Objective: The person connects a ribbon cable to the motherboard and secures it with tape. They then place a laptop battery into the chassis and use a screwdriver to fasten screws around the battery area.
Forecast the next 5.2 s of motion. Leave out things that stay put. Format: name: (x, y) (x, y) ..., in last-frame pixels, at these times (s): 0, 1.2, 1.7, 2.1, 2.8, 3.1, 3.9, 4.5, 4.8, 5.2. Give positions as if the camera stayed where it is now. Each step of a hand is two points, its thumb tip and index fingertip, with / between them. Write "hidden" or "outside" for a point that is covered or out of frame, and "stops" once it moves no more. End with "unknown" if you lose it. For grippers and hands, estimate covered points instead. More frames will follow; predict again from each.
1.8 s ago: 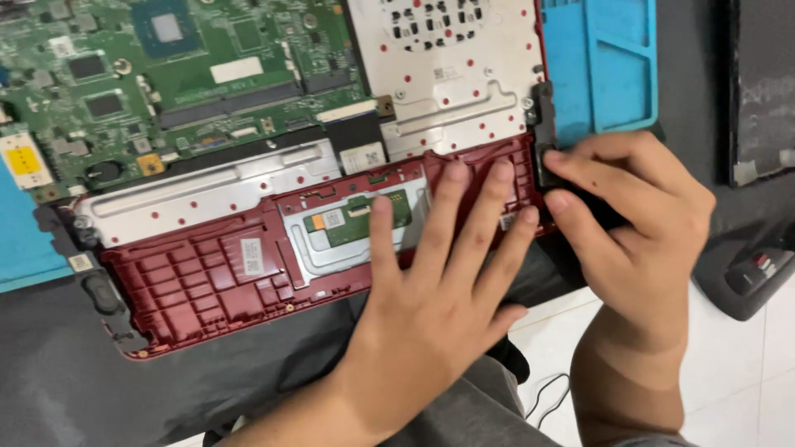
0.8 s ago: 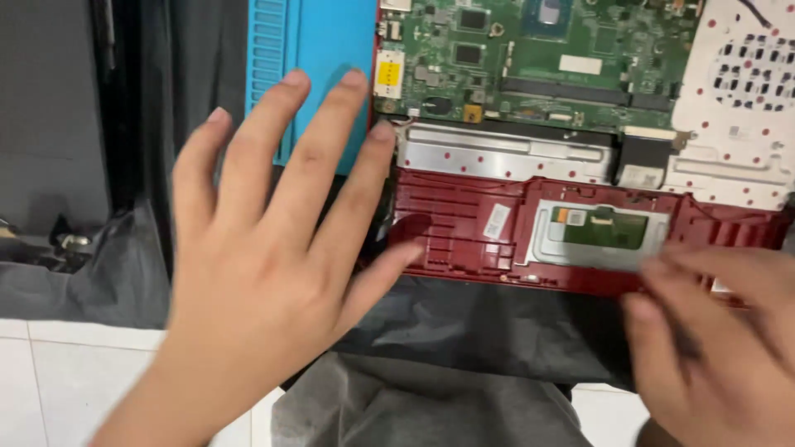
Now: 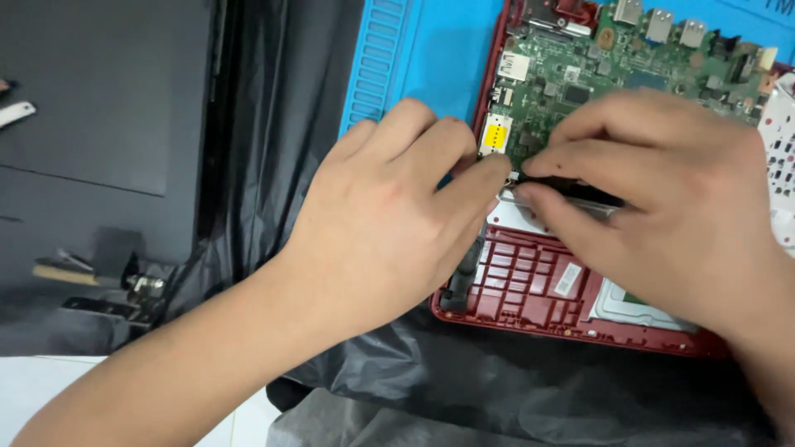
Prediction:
thin speaker wire with small white plug: (513, 179) (501, 177) (503, 174) (501, 172) (505, 169) (503, 172) (493, 172) (496, 178) (496, 170) (500, 166)
left hand: (483, 202)/(498, 170) (475, 201)/(487, 176) (479, 202)/(488, 178) (490, 211)/(484, 178) (489, 209)/(488, 169) (492, 211)/(485, 172) (482, 219)/(474, 175) (472, 205)/(476, 170) (472, 206)/(478, 174) (485, 213)/(486, 168)
right hand: (531, 189)/(543, 159) (518, 186)/(520, 174) (523, 176)/(525, 167) (516, 173)/(519, 162) (516, 177)/(525, 164) (513, 178)/(523, 167) (507, 168)/(514, 162) (509, 169)/(523, 163) (507, 166)/(518, 164) (572, 319)/(581, 249)

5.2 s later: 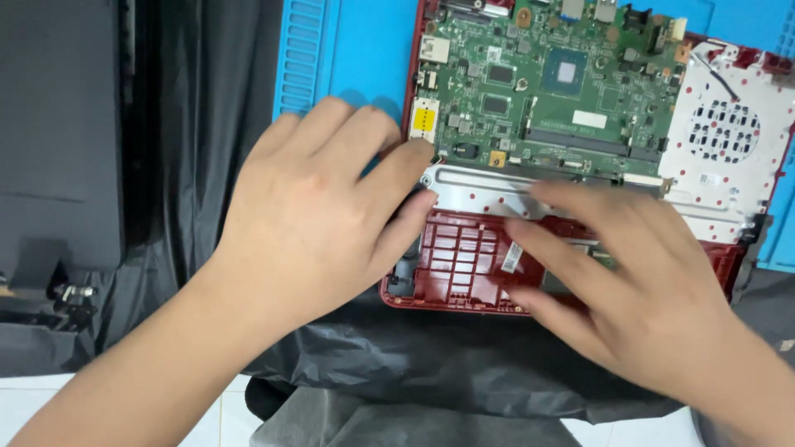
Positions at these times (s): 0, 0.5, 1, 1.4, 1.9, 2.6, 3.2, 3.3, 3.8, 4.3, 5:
black ribbon cable with white connector: hidden hidden outside outside outside outside outside outside outside outside (509, 1)
left hand: (424, 199)/(418, 154) (435, 253)/(456, 147) (525, 276)/(537, 153) (540, 273)/(542, 159) (582, 260)/(606, 140) (586, 252)/(611, 139) (582, 249)/(613, 142) (582, 250)/(612, 146) (559, 109)/(573, 46) outside (511, 42)/outside
right hand: (524, 293)/(523, 225) (590, 312)/(630, 257) (588, 309)/(625, 252) (593, 307)/(630, 254) (650, 335)/(673, 258) outside outside outside outside outside outside

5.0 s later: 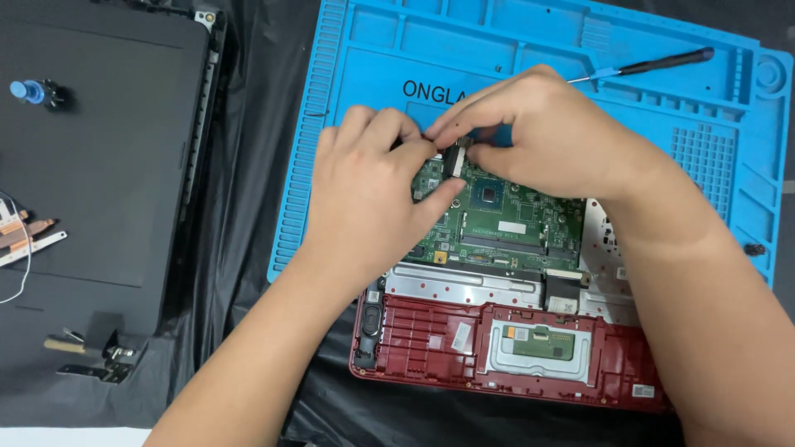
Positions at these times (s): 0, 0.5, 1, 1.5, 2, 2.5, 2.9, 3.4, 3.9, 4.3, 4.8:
black ribbon cable with white connector: (453, 160) (457, 162) (453, 157) (441, 149) (420, 159) (421, 156) (417, 155) (417, 150) (419, 154) (427, 153) (423, 150)
left hand: (452, 187)/(434, 150) (459, 186)/(441, 157) (459, 179)/(448, 159) (425, 151)/(428, 147) (402, 151)/(403, 152) (408, 152)/(400, 149) (405, 154)/(393, 150) (406, 157)/(387, 143) (405, 154)/(410, 137) (416, 166)/(427, 151) (412, 176)/(415, 164)
right hand: (479, 156)/(437, 142) (478, 166)/(445, 148) (466, 166)/(454, 149) (463, 155)/(444, 138) (438, 166)/(425, 146) (435, 164)/(425, 149) (432, 165)/(423, 146) (429, 166)/(425, 155) (446, 149)/(430, 142) (459, 135)/(438, 136) (458, 146)/(447, 146)

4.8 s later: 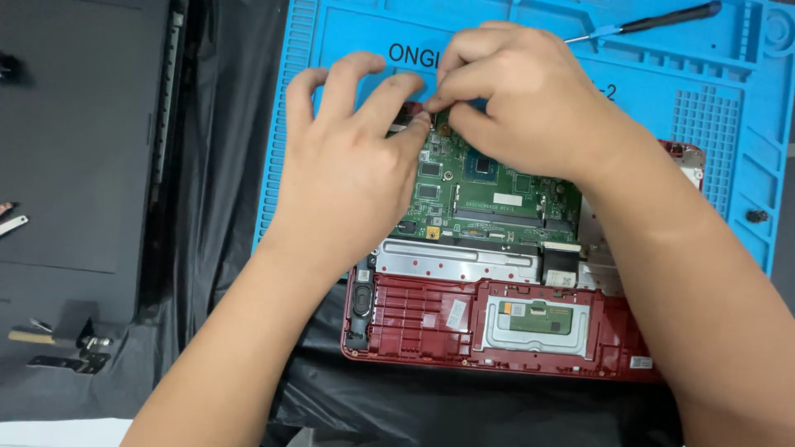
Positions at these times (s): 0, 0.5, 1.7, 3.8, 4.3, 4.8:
left hand: (408, 143)/(411, 130) (409, 151)/(417, 128) (420, 172)/(412, 114) unknown
right hand: (457, 109)/(445, 109) (460, 110)/(443, 112) (441, 115)/(441, 108) outside outside outside

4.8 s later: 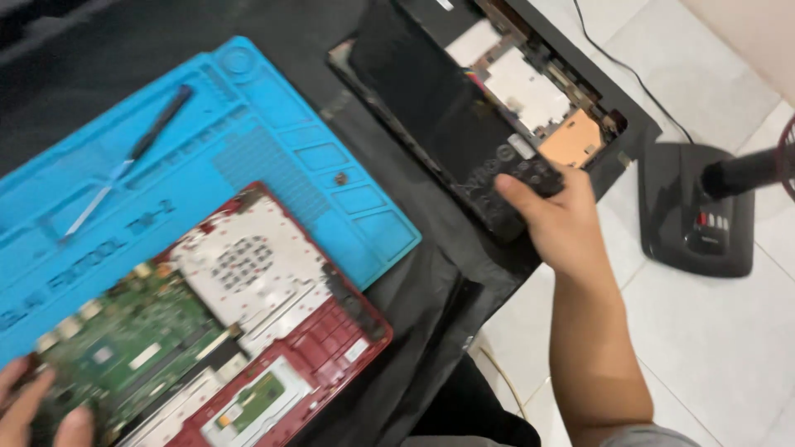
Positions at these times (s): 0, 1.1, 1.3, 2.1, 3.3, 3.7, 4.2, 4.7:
flat black laptop battery: (450, 106) outside outside (291, 347) (220, 405) (222, 414) (193, 430) (191, 428)
left hand: (88, 411)/(55, 389) outside outside outside outside outside outside outside
right hand: (498, 185)/(498, 166) outside outside/(161, 405) (329, 291)/(317, 245) (353, 285)/(350, 251) (353, 301)/(343, 263) (297, 321)/(296, 287) (297, 316)/(283, 287)

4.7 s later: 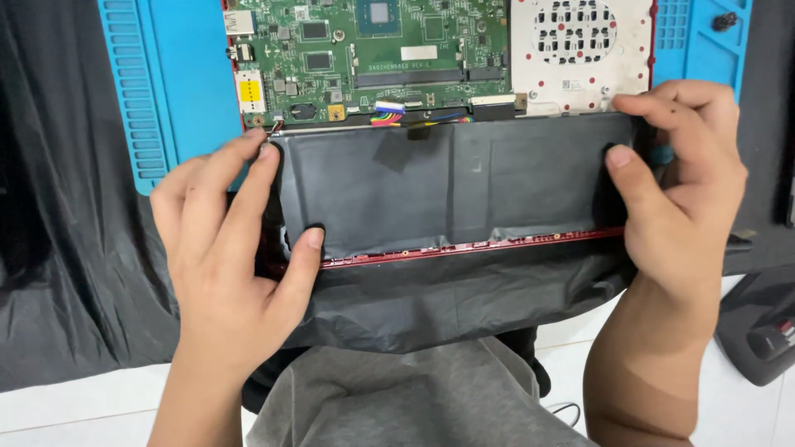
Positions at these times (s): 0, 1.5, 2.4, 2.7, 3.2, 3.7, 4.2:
flat black laptop battery: (457, 186) (420, 208) stops
left hand: (314, 229)/(269, 153) (317, 247)/(283, 191) (414, 249)/(361, 129) (419, 248)/(367, 134) (419, 244)/(365, 133) (420, 244)/(365, 130) (406, 242)/(362, 130)
right hand: (611, 153)/(627, 105) (465, 250)/(472, 195) (389, 227)/(396, 134) (386, 225)/(409, 132) (385, 222)/(404, 135) (382, 223)/(410, 134) (493, 229)/(482, 139)

